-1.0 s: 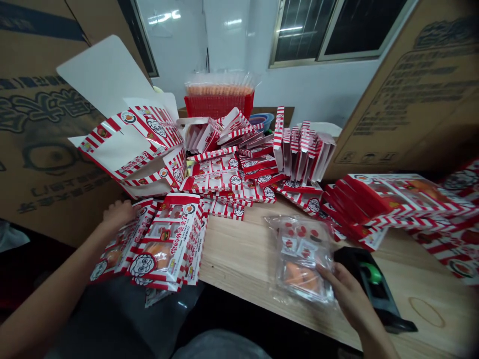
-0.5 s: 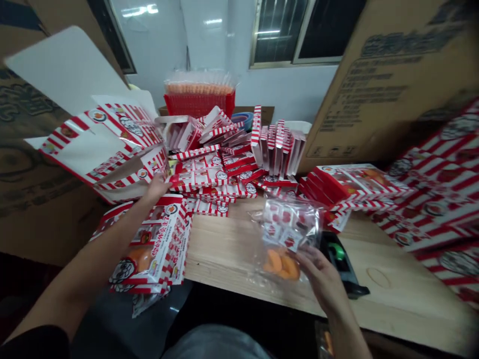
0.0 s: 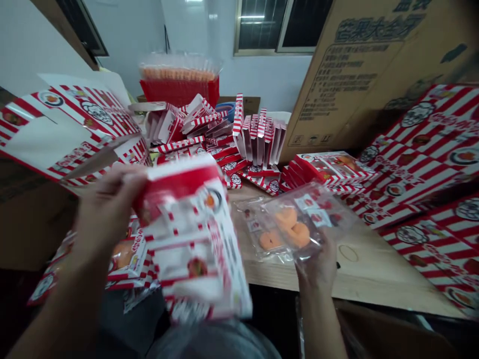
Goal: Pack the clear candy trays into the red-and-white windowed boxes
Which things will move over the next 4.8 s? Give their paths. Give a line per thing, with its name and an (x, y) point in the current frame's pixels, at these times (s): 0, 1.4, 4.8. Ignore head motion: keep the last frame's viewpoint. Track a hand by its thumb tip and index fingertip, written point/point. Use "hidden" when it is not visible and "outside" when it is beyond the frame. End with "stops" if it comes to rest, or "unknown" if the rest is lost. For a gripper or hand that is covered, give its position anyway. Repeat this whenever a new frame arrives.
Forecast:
clear candy tray: (308, 219) (254, 205) hidden
red-and-white windowed box: (193, 244) (228, 308) hidden
clear candy tray: (262, 229) (262, 229) (264, 249)
left hand: (147, 175)/(149, 173) (222, 225)/(219, 236) (167, 161)/(168, 161)
right hand: (319, 225)/(303, 218) (275, 190)/(277, 176) (274, 251)/(275, 254)

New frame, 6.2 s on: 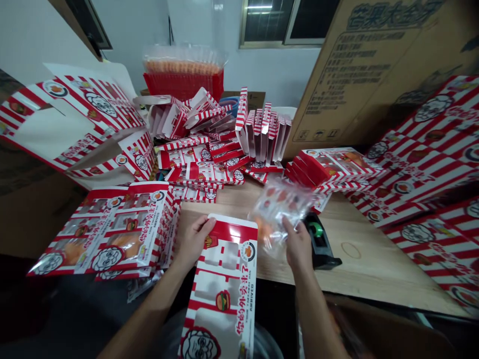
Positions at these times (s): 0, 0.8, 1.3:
clear candy tray: (281, 211) (258, 202) (234, 264)
red-and-white windowed box: (223, 289) (231, 295) (230, 292)
right hand: (281, 218)/(279, 216) (279, 206)/(273, 196) (268, 220)/(258, 226)

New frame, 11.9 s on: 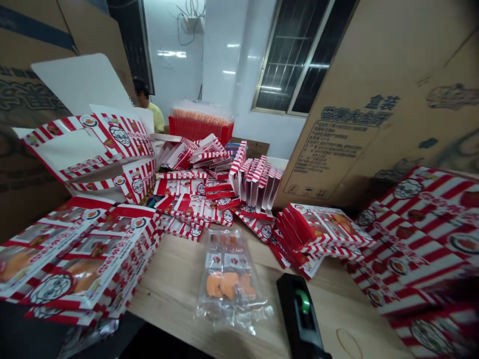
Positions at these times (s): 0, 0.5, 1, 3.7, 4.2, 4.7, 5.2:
bunch of clear candy trays: hidden hidden (220, 271) (200, 246) stops
clear candy tray: hidden (244, 228) (248, 233) (310, 349) (207, 331) (278, 281) (237, 257)
red-and-white windowed box: hidden hidden hidden hidden (188, 313) (176, 325) (174, 343)

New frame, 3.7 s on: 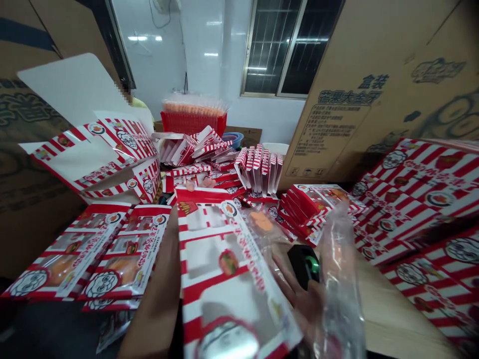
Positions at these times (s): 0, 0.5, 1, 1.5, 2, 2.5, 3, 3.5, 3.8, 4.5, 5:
clear candy tray: (338, 284) (257, 289) (307, 244) (267, 234) (267, 234) (283, 235) (276, 231) (286, 261) (269, 252) (236, 351) (233, 319)
red-and-white windowed box: hidden (230, 283) (220, 294) (219, 309) (223, 315) (225, 316) (241, 335) (251, 351) (245, 347) (237, 355) (241, 317)
right hand: (338, 291)/(308, 301) (269, 284)/(263, 278) (318, 241)/(317, 234) (296, 247)/(301, 246) (290, 252)/(292, 258) (292, 252)/(294, 250) (317, 221)/(318, 206) (302, 235)/(287, 216) (285, 225)/(279, 215) (273, 305)/(267, 313) (274, 263)/(265, 255)

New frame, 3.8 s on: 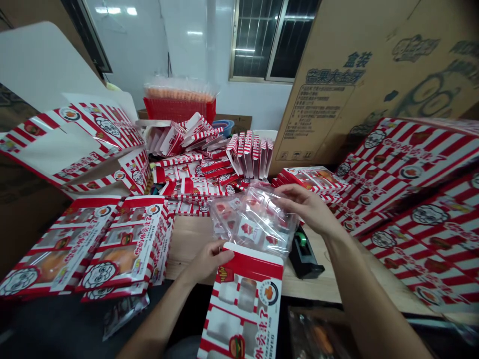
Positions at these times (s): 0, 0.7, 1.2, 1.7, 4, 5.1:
clear candy tray: (262, 225) (235, 313) (231, 287) (105, 240) stops
red-and-white windowed box: (243, 311) (236, 318) (238, 287) (105, 240) stops
clear candy tray: hidden (239, 210) (239, 210) (234, 211) hidden (260, 224)
left hand: (233, 253)/(231, 255) (225, 247)/(218, 254) (223, 289)/(222, 245) (96, 220)/(94, 216) (198, 256)/(198, 233) (185, 243)/(184, 242)
right hand: (276, 203)/(271, 195) (267, 274)/(262, 282) (267, 238)/(258, 233) (248, 186)/(249, 181) unknown

